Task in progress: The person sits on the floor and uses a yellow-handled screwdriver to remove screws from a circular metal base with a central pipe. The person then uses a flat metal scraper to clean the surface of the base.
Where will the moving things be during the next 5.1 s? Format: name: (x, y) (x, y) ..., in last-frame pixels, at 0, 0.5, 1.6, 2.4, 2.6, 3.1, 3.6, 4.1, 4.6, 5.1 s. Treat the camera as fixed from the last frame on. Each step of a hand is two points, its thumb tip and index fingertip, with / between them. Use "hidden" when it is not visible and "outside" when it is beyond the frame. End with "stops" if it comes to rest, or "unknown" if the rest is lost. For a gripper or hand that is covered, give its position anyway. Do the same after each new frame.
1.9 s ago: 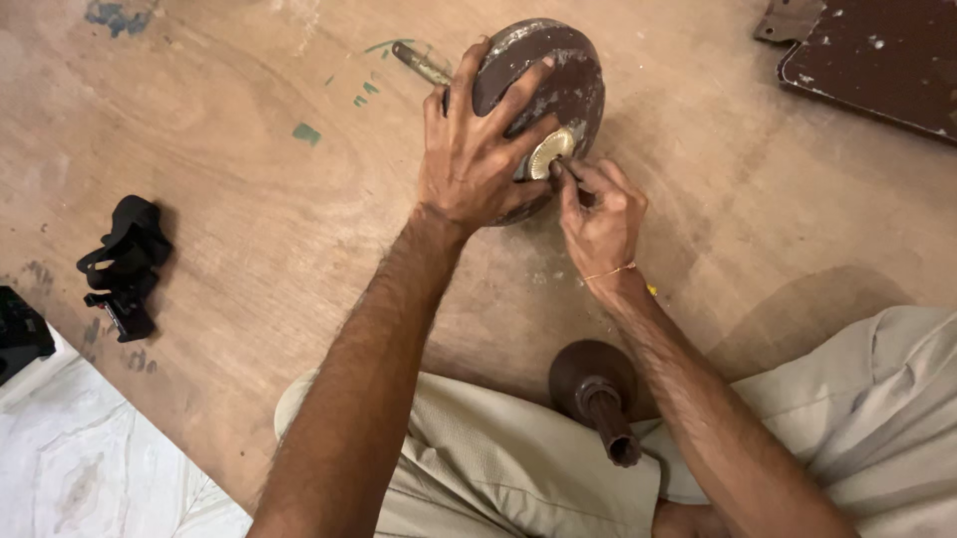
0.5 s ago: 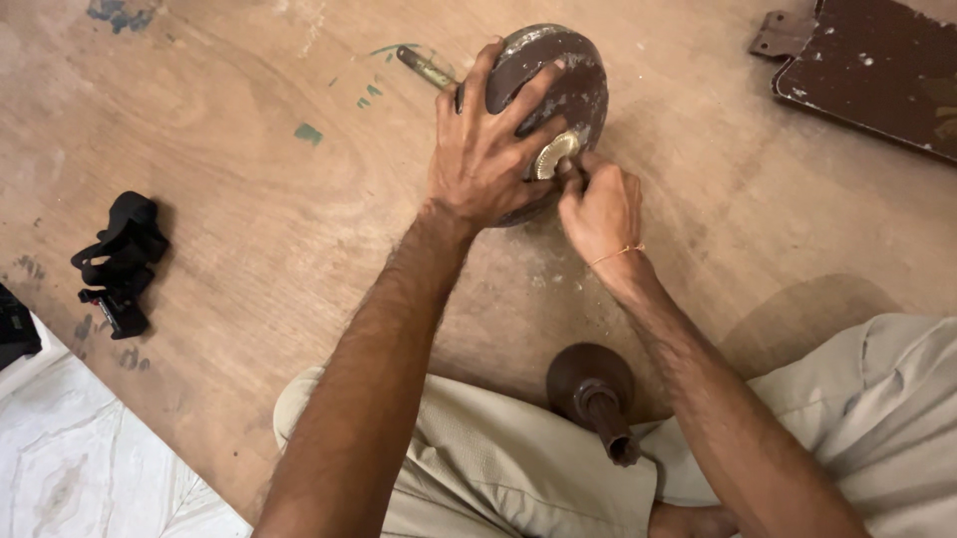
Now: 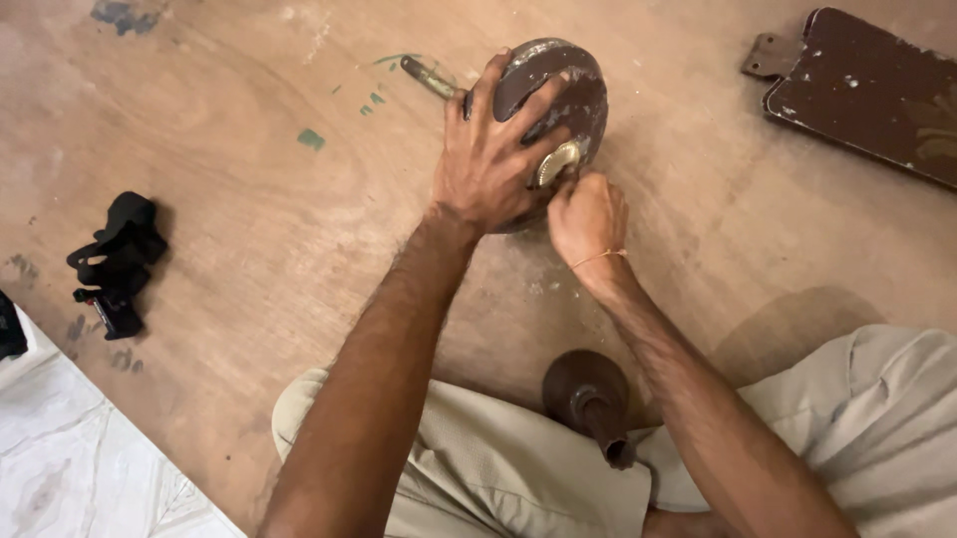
left hand: (562, 171)/(563, 132) (558, 173)/(565, 133) (549, 192)/(562, 135) (552, 192)/(570, 134) (551, 190)/(569, 136) (554, 183)/(571, 134) (550, 187)/(571, 134) (555, 180)/(572, 132) (549, 170)/(573, 132) (557, 191)/(568, 128)
right hand: (567, 173)/(570, 190) (569, 170)/(573, 186) (565, 183)/(569, 175) (573, 184)/(576, 180) (572, 185)/(575, 177) (572, 182)/(576, 179) (575, 181)/(577, 179) (573, 179)/(577, 180) (574, 178)/(582, 180) (596, 170)/(577, 192)

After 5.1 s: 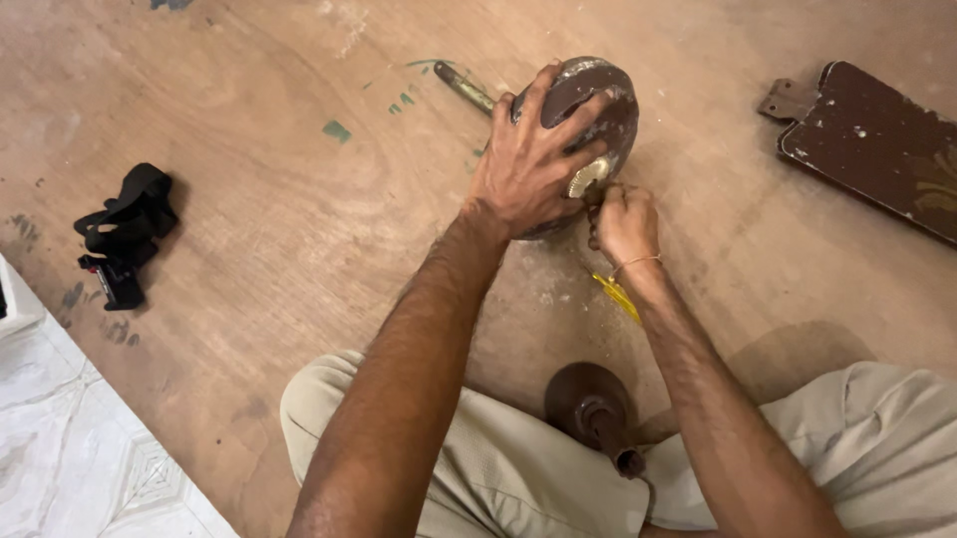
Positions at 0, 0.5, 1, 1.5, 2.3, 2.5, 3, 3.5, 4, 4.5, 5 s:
round brown metal fan motor base with central pipe: (568, 146) (556, 149) stops
yellow-handled screwdriver: (618, 294) (615, 297) (621, 239) (615, 236) (625, 232) (620, 232) (616, 226) stops
left hand: (582, 201)/(602, 143) (577, 205)/(603, 129) (580, 198)/(601, 119) (574, 198)/(602, 121) (575, 199)/(603, 122) (574, 196)/(603, 118) stops
right hand: (615, 186)/(593, 206) (612, 313)/(624, 286) (626, 263)/(632, 256) (621, 253)/(627, 252) (624, 242)/(634, 233) (620, 242)/(627, 237) (624, 227)/(627, 228) (628, 217)/(636, 203) (614, 239)/(632, 215) (624, 221)/(636, 212) (623, 217)/(634, 213)

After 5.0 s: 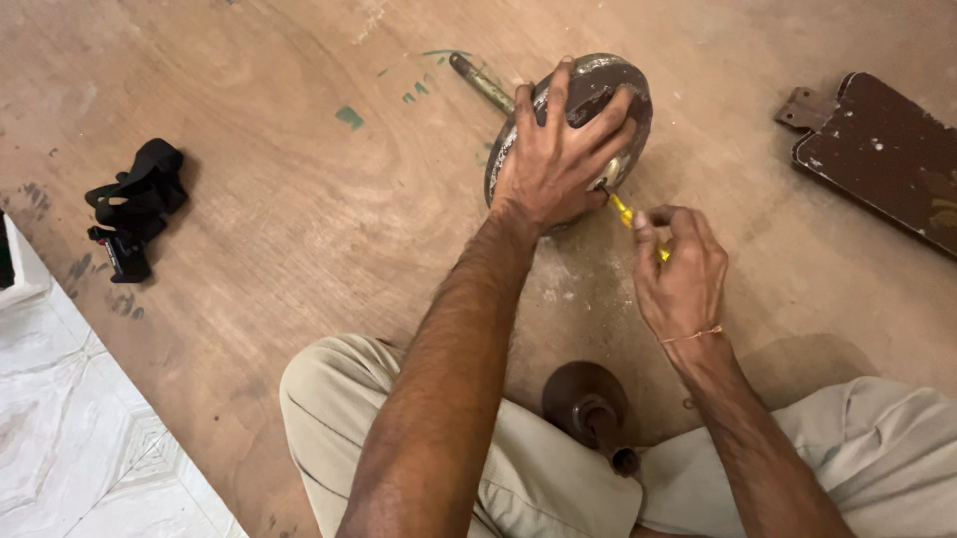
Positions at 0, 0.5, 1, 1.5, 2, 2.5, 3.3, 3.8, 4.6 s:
right hand: (639, 217)/(651, 214) (644, 225)/(656, 211) (646, 243)/(659, 214) (655, 219)/(668, 203) (645, 235)/(650, 210) (646, 230)/(654, 213) (657, 224)/(669, 219) (636, 244)/(654, 216) (634, 230)/(645, 220)

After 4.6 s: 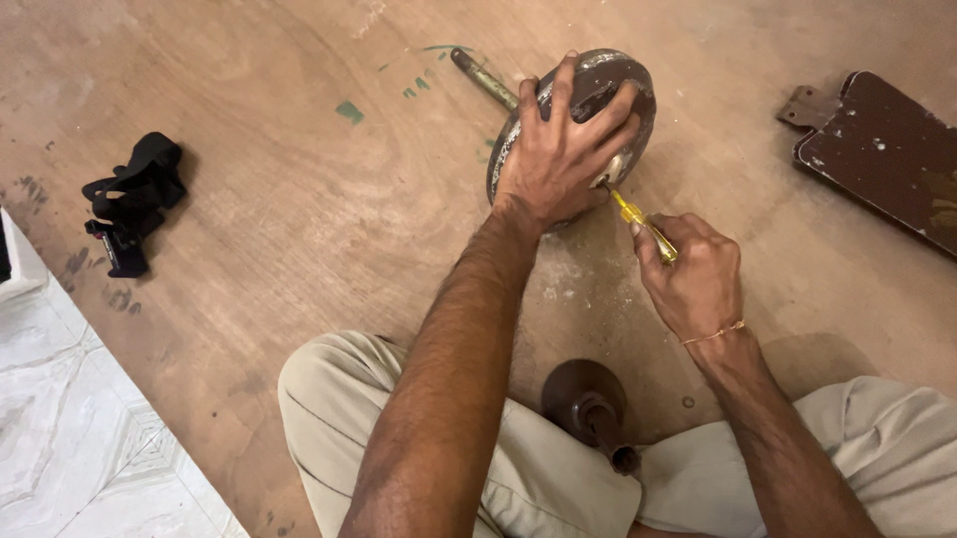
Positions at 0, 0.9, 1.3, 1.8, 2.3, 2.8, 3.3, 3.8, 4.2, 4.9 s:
round brown metal fan motor base with central pipe: (571, 139) (573, 137) (572, 136) (572, 138) (571, 138) (569, 140) (571, 141) (570, 148) (569, 152) (622, 225)
yellow-handled screwdriver: (640, 223) (644, 222) (642, 219) (642, 216) (638, 213) (636, 213) (639, 215) (672, 12) (646, 29) (738, 194)
left hand: (600, 192)/(632, 109) (601, 188)/(633, 105) (599, 189)/(634, 107) (600, 192)/(633, 108) (600, 195)/(632, 108) (597, 194)/(630, 110) (596, 194)/(630, 113) (611, 197)/(623, 109) (607, 196)/(622, 119) (633, 302)/(663, 288)
right hand: (637, 227)/(648, 218) (637, 228)/(649, 203) (640, 229)/(647, 212) (638, 222)/(645, 214) (640, 215)/(641, 217) (642, 215)/(643, 220) (647, 224)/(642, 222) (639, 28)/(658, 43) (595, 50)/(640, 61) (696, 203)/(719, 181)

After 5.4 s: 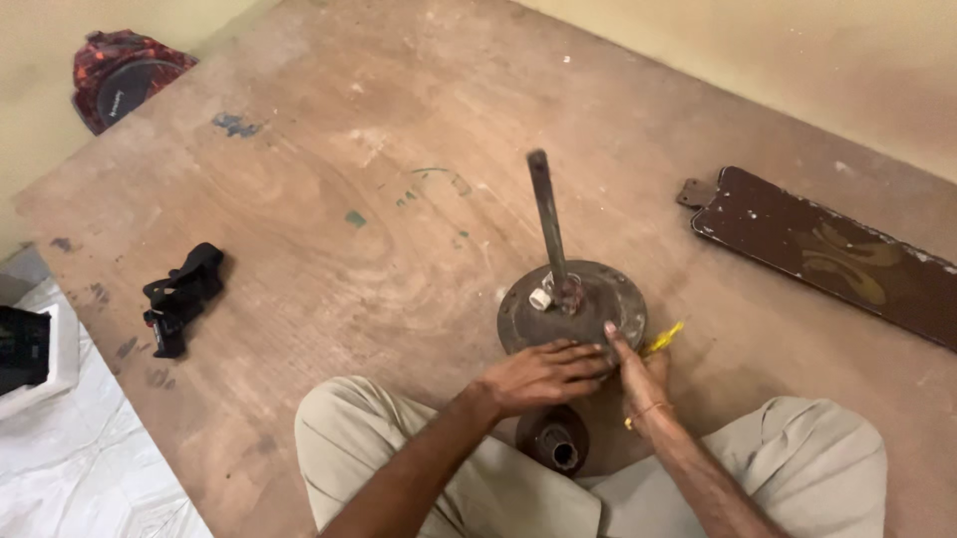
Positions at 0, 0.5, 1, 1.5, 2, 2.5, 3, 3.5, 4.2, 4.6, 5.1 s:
round brown metal fan motor base with central pipe: (571, 315) (544, 300) (536, 281) (539, 273) (543, 267) (543, 262) (542, 264) stops
yellow-handled screwdriver: (661, 341) (622, 326) (612, 308) (580, 295) (574, 303) (571, 298) (567, 297) (575, 292) stops
left hand: (565, 392)/(596, 381) (521, 360)/(514, 312) (551, 310)/(509, 246) (554, 273)/(519, 237) (554, 271)/(524, 242) (536, 283)/(526, 272) (534, 280)/(532, 270) stops
right hand: (611, 330)/(619, 327) (584, 312)/(588, 305) (575, 298)/(581, 294) (585, 298)/(583, 298) (572, 305)/(572, 298) (567, 302)/(570, 293) (564, 298)/(567, 289) (574, 296)/(579, 279) (574, 297)/(578, 289) (577, 304)/(582, 285) (581, 294)/(586, 286)

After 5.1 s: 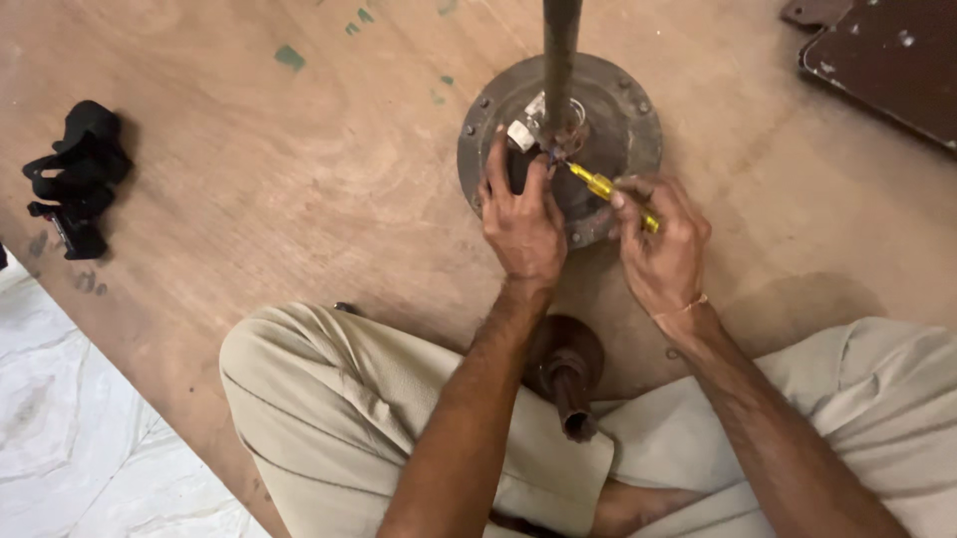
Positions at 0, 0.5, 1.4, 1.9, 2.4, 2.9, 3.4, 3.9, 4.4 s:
round brown metal fan motor base with central pipe: (559, 151) (553, 151) (541, 158) (544, 162) (540, 164) (544, 160) stops
yellow-handled screwdriver: (609, 191) (604, 197) (615, 220) (599, 220) (583, 222) (597, 213) (597, 212) (585, 215) (583, 206)
left hand: (546, 174)/(545, 155) (542, 180)/(544, 152) (556, 178)/(530, 162) (552, 180)/(532, 165) (545, 183)/(532, 165) (547, 180)/(533, 169) (546, 182)/(533, 166) stops
right hand: (614, 193)/(623, 180) (604, 211)/(618, 195) (616, 233)/(630, 218) (599, 233)/(612, 220) (591, 239)/(592, 222) (606, 221)/(614, 215) (600, 228)/(614, 204) (584, 229)/(592, 202) (587, 219)/(587, 203)

